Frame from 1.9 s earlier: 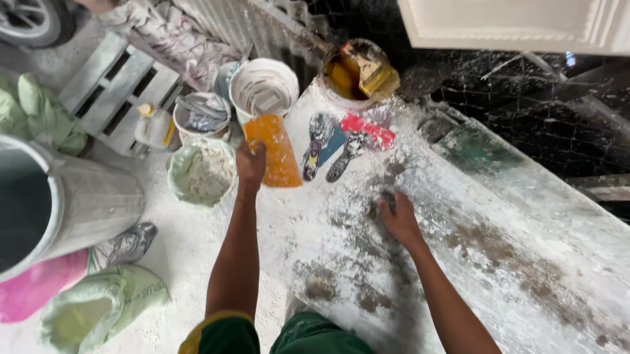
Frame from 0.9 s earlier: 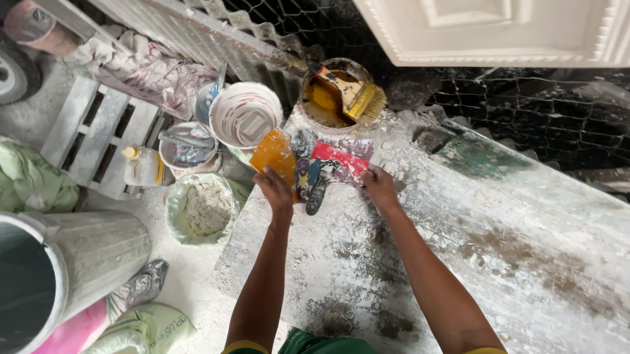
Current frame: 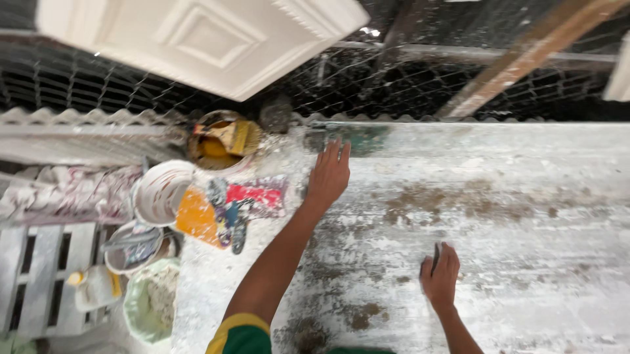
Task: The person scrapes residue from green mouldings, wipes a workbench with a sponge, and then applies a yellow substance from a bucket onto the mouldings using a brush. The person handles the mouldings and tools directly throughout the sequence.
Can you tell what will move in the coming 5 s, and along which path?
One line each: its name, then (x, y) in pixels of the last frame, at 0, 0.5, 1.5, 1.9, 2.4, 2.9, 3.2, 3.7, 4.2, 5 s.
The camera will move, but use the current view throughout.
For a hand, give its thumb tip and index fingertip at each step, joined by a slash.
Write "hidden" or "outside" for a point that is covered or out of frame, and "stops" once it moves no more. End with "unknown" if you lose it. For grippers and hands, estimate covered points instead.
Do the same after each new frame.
long teal moulding: hidden (566, 172) (569, 312) (586, 324) (570, 319) (560, 315) (554, 311) (531, 306) (574, 318) (574, 318)
left hand: (342, 163)/(343, 143) (355, 174)/(353, 173) (335, 320)/(337, 313) (356, 340)/(371, 322) (336, 306)/(316, 306) (330, 300)/(317, 315) (322, 296)/(309, 313) (329, 268)/(319, 276) (374, 148)/(380, 119) (366, 192)/(369, 190)
right hand: (426, 255)/(436, 241) (422, 259)/(433, 246) (518, 327)/(505, 319) (565, 327)/(544, 328) (541, 324)/(575, 324) (542, 320)/(574, 318) (530, 319)/(561, 316) (535, 310)/(554, 307) (453, 280)/(455, 268) (530, 216)/(506, 215)

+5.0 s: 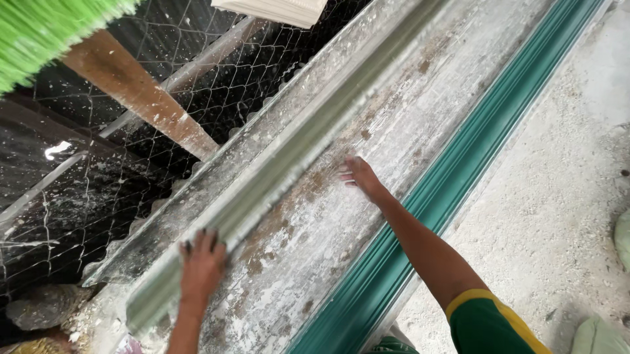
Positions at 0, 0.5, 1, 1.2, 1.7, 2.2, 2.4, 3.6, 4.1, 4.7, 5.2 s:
long olive moulding: (300, 152) (357, 174) (367, 180) (366, 182) (370, 176) (358, 199) (358, 199) (358, 199) (358, 199) (338, 210) (322, 225)
long sage green moulding: hidden hidden hidden hidden hidden hidden hidden (323, 152) (298, 170) (279, 182) (279, 182)
left hand: (220, 253)/(221, 250) (272, 324)/(264, 328) (292, 308)/(285, 313) (290, 311)/(286, 310) (212, 350)/outside (160, 263)/(126, 259) (160, 228)/(134, 218) (229, 292)/(217, 296) (170, 308)/(155, 325) outside outside
right hand: (345, 152)/(338, 160) (370, 166)/(372, 176) (382, 168)/(388, 179) (380, 178)/(395, 173) (377, 181)/(388, 160) (354, 165)/(363, 166) (326, 151)/(328, 153) (342, 133)/(343, 138) (320, 170)/(338, 140) (337, 204)/(336, 184) (338, 251)/(336, 243)

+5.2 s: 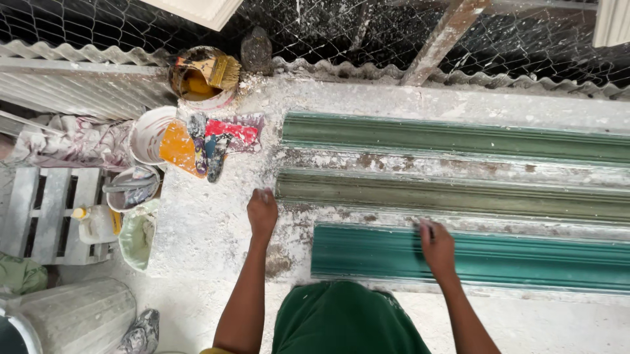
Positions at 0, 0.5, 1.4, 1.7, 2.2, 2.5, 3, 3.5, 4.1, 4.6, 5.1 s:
wide paintbrush: (214, 69) (214, 69) (214, 69) (214, 69) (214, 69) (216, 72) (198, 68) (177, 60) (175, 75) (168, 68) (169, 68)
left hand: (269, 189)/(269, 194) (324, 245)/(320, 223) (245, 166)/(242, 147) (265, 150)/(274, 136) (226, 90)/(218, 87) (217, 60)/(218, 65) (210, 77)/(206, 72) (192, 80)/(190, 67) (171, 81)/(172, 74) (169, 73)/(162, 65) (161, 71)/(157, 66)
right hand: (421, 227)/(423, 222) (343, 237)/(328, 232) (276, 216)/(275, 214) (287, 200)/(287, 197) (285, 196)/(285, 194) (268, 194)/(267, 193) (256, 195)/(254, 192) (272, 201)/(271, 198) (294, 213)/(294, 209) (295, 222)/(295, 218) (281, 208)/(280, 206)

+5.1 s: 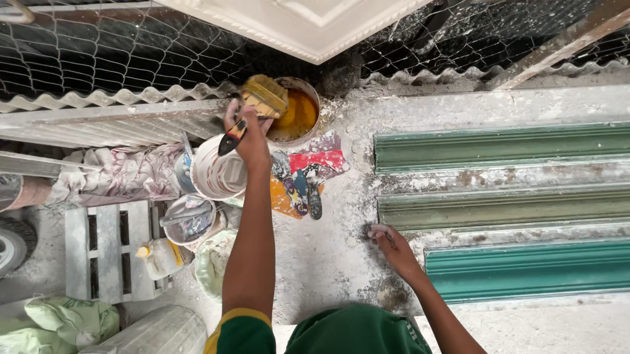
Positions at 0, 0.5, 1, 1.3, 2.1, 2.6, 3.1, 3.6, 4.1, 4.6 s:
wide paintbrush: (258, 106) (314, 166) (506, 233) outside outside outside outside outside outside outside
left hand: (249, 110)/(238, 103) (295, 165)/(306, 155) (454, 240)/(474, 239) (547, 231)/(577, 232) outside outside outside outside outside outside
right hand: (379, 233)/(372, 229) (402, 240)/(396, 233) (452, 274)/(444, 264) (507, 297)/(496, 284) outside outside outside outside outside outside

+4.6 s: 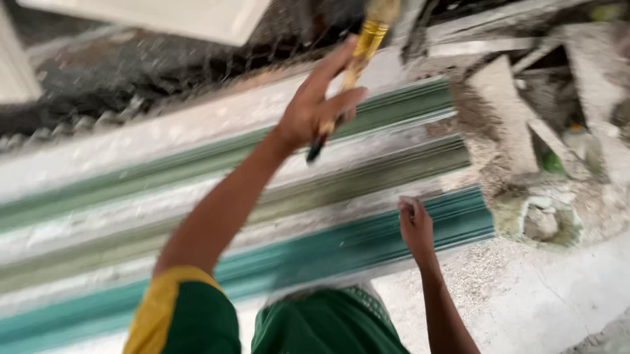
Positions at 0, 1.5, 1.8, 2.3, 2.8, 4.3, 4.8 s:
wide paintbrush: (358, 61) outside outside outside outside outside outside
left hand: (353, 102)/(367, 91) outside outside outside outside outside outside
right hand: (403, 206)/(402, 201) outside outside outside outside outside outside

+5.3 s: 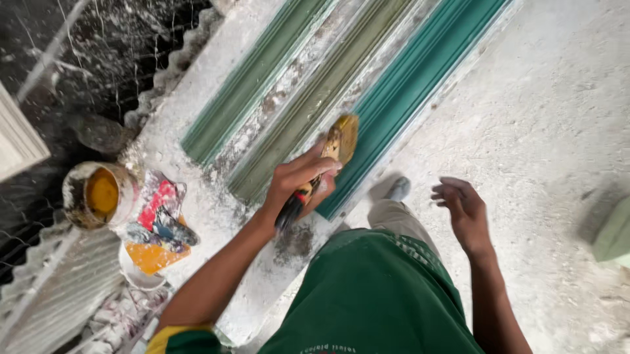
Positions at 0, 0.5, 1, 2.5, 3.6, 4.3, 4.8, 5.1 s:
long teal moulding: (413, 88) (413, 88) (413, 88) outside outside stops
wide paintbrush: (331, 152) outside outside outside outside outside outside (446, 60)
left hand: (337, 170)/(341, 157) outside outside outside outside outside (499, 1)/outside (440, 72)/(441, 63)
right hand: (449, 188)/(442, 179) (550, 105)/(538, 100) outside outside outside outside (569, 12)/(554, 16) (520, 50)/(506, 53)

